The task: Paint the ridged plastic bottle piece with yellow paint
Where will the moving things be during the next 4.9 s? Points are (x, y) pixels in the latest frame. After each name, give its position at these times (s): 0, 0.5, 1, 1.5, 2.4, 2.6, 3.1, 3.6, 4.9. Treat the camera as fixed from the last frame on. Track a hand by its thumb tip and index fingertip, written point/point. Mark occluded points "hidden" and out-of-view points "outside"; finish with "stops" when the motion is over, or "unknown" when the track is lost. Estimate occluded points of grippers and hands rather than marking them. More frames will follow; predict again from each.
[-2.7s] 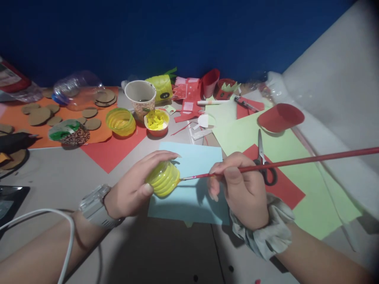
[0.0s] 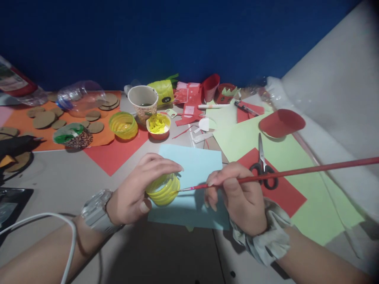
long red paintbrush: (269, 176) (264, 170) (262, 164) (264, 165) (264, 163) (265, 166) (269, 170) (268, 176) (265, 179)
left hand: (148, 217)/(183, 173) (148, 220)/(183, 174) (148, 216)/(183, 175) (145, 209)/(180, 176) (145, 210)/(177, 175) (146, 207)/(174, 175) (153, 202)/(173, 170) (149, 207)/(170, 173) (158, 186)/(184, 165)
right hand: (225, 176)/(216, 185) (231, 166)/(217, 180) (229, 163)/(216, 176) (230, 163)/(219, 179) (229, 162)/(219, 177) (230, 161)/(220, 175) (241, 163)/(226, 181) (231, 169)/(218, 183) (226, 171)/(216, 183)

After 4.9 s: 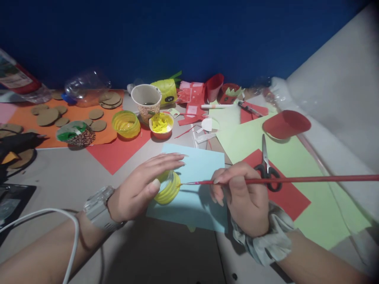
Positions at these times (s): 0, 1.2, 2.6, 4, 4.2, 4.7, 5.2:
yellow ridged plastic bottle piece: (168, 188) (170, 189) (170, 189) (173, 192) stops
long red paintbrush: (272, 181) (283, 181) (275, 181) (212, 83) (212, 85) (219, 77) (207, 82)
left hand: (162, 186)/(187, 165) (167, 177)/(184, 170) (169, 179)/(186, 170) (172, 197)/(190, 184) (173, 201)/(190, 185) stops
right hand: (231, 171)/(220, 183) (242, 171)/(227, 184) (235, 175)/(221, 186) (168, 100)/(175, 113) (168, 103)/(173, 116) (169, 100)/(175, 117) (164, 104)/(171, 120)

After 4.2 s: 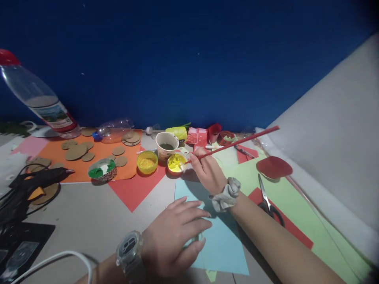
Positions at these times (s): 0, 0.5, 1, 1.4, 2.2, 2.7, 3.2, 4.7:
yellow ridged plastic bottle piece: (200, 235) (199, 234) (199, 236) (199, 236) (199, 236) (198, 233) (189, 221) (196, 236)
long red paintbrush: (225, 148) (230, 144) (222, 145) (221, 146) (226, 144) (265, 136) (257, 189) (268, 206)
left hand: (200, 244)/(213, 228) (200, 245)/(214, 229) (201, 245)/(214, 228) (201, 245)/(214, 227) (201, 246)/(213, 228) (201, 241)/(212, 225) (185, 200)/(196, 196) (199, 261)/(209, 206)
right hand: (191, 154)/(195, 163) (193, 152)/(196, 164) (188, 154)/(192, 166) (187, 155)/(191, 166) (190, 154)/(194, 163) (214, 140)/(213, 149) (242, 184)/(237, 187) (234, 210)/(229, 215)

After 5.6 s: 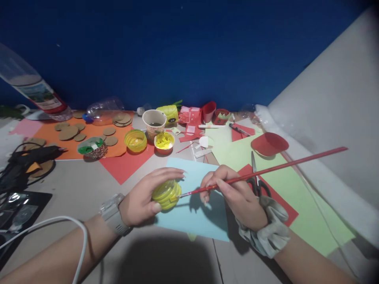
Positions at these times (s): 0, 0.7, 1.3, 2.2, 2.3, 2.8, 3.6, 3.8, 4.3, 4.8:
long red paintbrush: (253, 174) (263, 186) (267, 185) (267, 182) (267, 182) (261, 216) (260, 214) (260, 214) (260, 209) (263, 203)
right hand: (216, 178)/(211, 189) (220, 184)/(213, 190) (220, 182)/(213, 189) (225, 180)/(220, 188) (223, 181)/(216, 188) (218, 208)/(207, 209) (214, 210)/(203, 210) (213, 209)/(204, 208) (217, 202)/(206, 204) (220, 196)/(211, 197)

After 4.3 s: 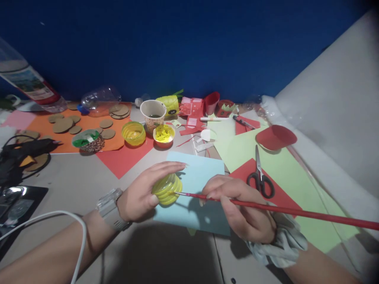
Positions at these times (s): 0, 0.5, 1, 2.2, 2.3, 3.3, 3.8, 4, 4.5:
long red paintbrush: (271, 208) (273, 201) (272, 192) (265, 165) (256, 162) (261, 161) (266, 160) (268, 159) (269, 175)
left hand: (154, 207)/(187, 168) (155, 206)/(186, 168) (159, 207)/(189, 169) (160, 192)/(188, 169) (161, 192)/(188, 169) (161, 193)/(189, 168) (163, 192)/(189, 169) (162, 194)/(189, 169) (160, 195)/(188, 170)
right hand: (220, 199)/(209, 201) (223, 192)/(214, 194) (225, 187)/(217, 188) (225, 167)/(222, 180) (222, 164)/(220, 177) (220, 161)/(219, 174) (225, 159)/(222, 170) (227, 158)/(225, 168) (224, 174)/(222, 184)

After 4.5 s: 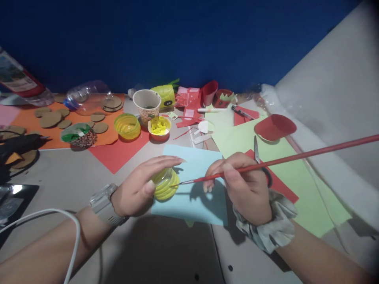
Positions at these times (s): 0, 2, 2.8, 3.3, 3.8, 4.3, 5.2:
long red paintbrush: (269, 163) (255, 206) (261, 191) (263, 185) (262, 186) (261, 169) (259, 175)
left hand: (153, 189)/(184, 163) (141, 201)/(181, 162) (143, 203)/(182, 163) (144, 206)/(182, 164) (148, 211)/(178, 158) (148, 215)/(180, 159) (152, 217)/(178, 166)
right hand: (222, 165)/(220, 176) (219, 196)/(205, 200) (220, 186)/(209, 191) (217, 181)/(210, 184) (218, 180)/(210, 182) (218, 168)/(213, 176) (213, 174)/(208, 178)

